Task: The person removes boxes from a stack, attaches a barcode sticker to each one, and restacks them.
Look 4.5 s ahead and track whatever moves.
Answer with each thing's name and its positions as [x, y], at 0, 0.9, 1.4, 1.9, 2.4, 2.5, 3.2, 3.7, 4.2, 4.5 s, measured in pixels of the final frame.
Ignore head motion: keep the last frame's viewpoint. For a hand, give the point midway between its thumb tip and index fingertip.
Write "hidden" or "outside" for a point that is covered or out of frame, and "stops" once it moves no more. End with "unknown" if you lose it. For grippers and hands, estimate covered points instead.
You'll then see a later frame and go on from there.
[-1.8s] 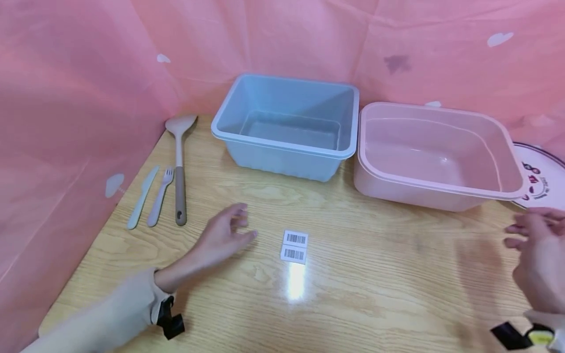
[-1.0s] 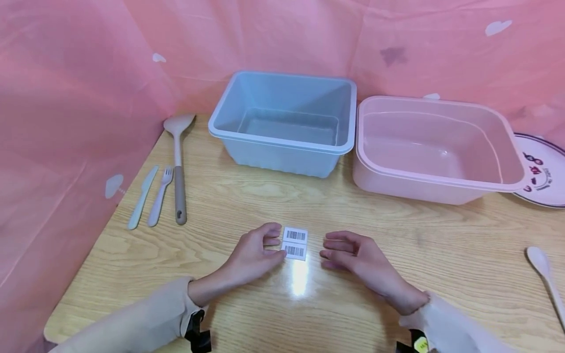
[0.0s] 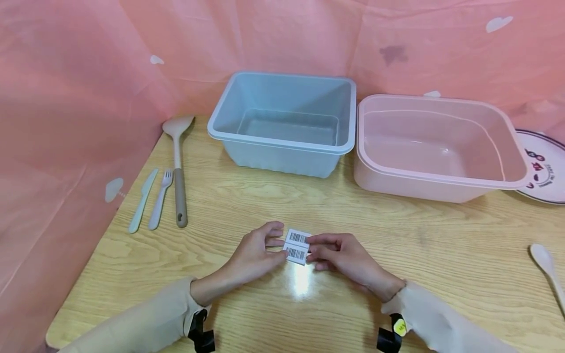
white barcode sticker: [298, 237] [310, 217] [312, 217] [313, 214] [306, 216] [306, 216] [309, 222] [315, 220] [320, 218] [325, 217]
white barcode sticker: [296, 254] [307, 234] [310, 235] [312, 235] [310, 238] [310, 237] [314, 239] stops
pale blue sticker backing sheet: [298, 246] [308, 226] [311, 226] [312, 225] [309, 230] [308, 230] [312, 231] stops
left hand: [296, 240] [306, 225] [309, 227] [312, 227] [315, 228] [316, 228] [319, 230] [318, 231] stops
right hand: [318, 247] [333, 230] [338, 232] [328, 222] [317, 226] [317, 226] [321, 225] [327, 221] [333, 217] [336, 213]

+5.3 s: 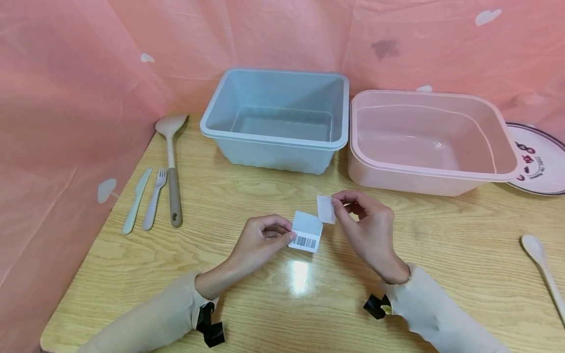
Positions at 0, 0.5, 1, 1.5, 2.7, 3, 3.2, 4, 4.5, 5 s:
white barcode sticker: [326, 209] [329, 208] [326, 213] [322, 214] [314, 211] [313, 210] [312, 207] [318, 208] [311, 207] [290, 193]
left hand: [304, 236] [304, 242] [301, 242] [306, 235] [322, 209] [321, 209] [319, 209] [316, 212] [309, 212] [290, 196]
right hand: [344, 200] [349, 200] [344, 205] [340, 205] [327, 213] [325, 213] [324, 215] [335, 203] [331, 205] [312, 193]

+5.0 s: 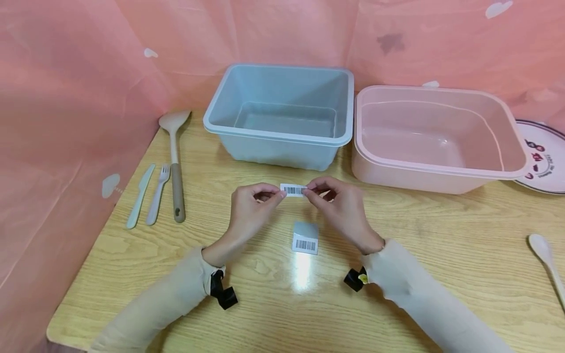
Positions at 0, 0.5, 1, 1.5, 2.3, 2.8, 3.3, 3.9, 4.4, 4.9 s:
white barcode sticker: [293, 190] [278, 174] [277, 164] [274, 157] [275, 152] stops
left hand: [293, 193] [279, 176] [277, 165] [275, 158] [275, 152] [275, 150] [275, 150] [280, 157] stops
right hand: [315, 190] [300, 176] [297, 164] [294, 158] [293, 153] [294, 151] [295, 151] [288, 157] stops

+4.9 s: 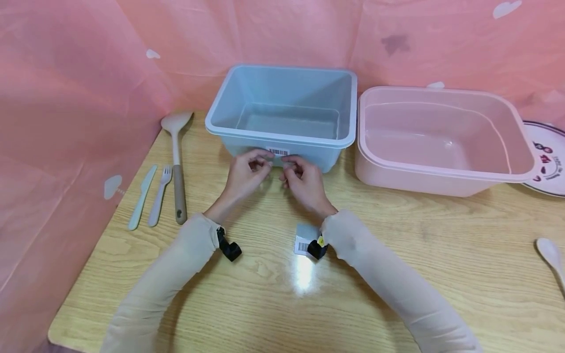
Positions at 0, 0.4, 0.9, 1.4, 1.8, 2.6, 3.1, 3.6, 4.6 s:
white barcode sticker: [302, 246] [302, 246] [302, 246] [302, 246] [312, 250] [320, 243] [339, 228] [345, 227] [341, 231]
pale blue sticker backing sheet: [305, 235] [305, 235] [305, 235] [305, 235] [311, 240] [317, 234] [338, 225] stops
left hand: [281, 160] [291, 177] [293, 215] [303, 237] [306, 239] [318, 238] [342, 227] [351, 224] [351, 222]
right hand: [292, 162] [303, 170] [327, 208] [337, 242] [334, 245] [336, 244] [344, 230] [351, 227] [353, 236]

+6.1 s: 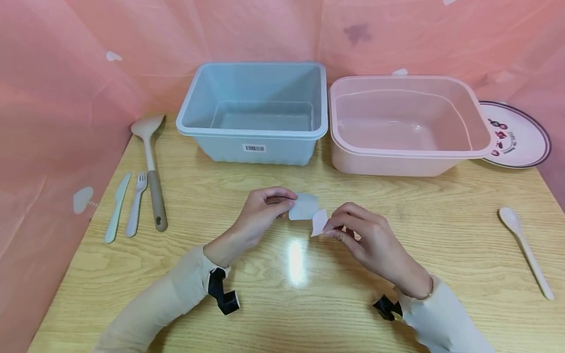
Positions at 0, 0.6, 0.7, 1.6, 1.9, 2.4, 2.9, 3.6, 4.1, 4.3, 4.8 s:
white barcode sticker: [320, 223] [318, 226] [318, 226] [317, 225] [322, 217] [340, 201] [350, 200] [384, 184] [396, 169] [397, 167] [397, 164]
pale blue sticker backing sheet: [304, 206] [293, 228] [294, 229] [289, 218] stops
left hand: [305, 201] [296, 223] [295, 223] [326, 228] [325, 220] [337, 203] [349, 200] [383, 181] [396, 169] stops
right hand: [336, 234] [337, 230] [336, 229] [331, 229] [335, 217] [362, 204] [374, 204] [407, 189] [418, 173] [418, 170] [417, 165]

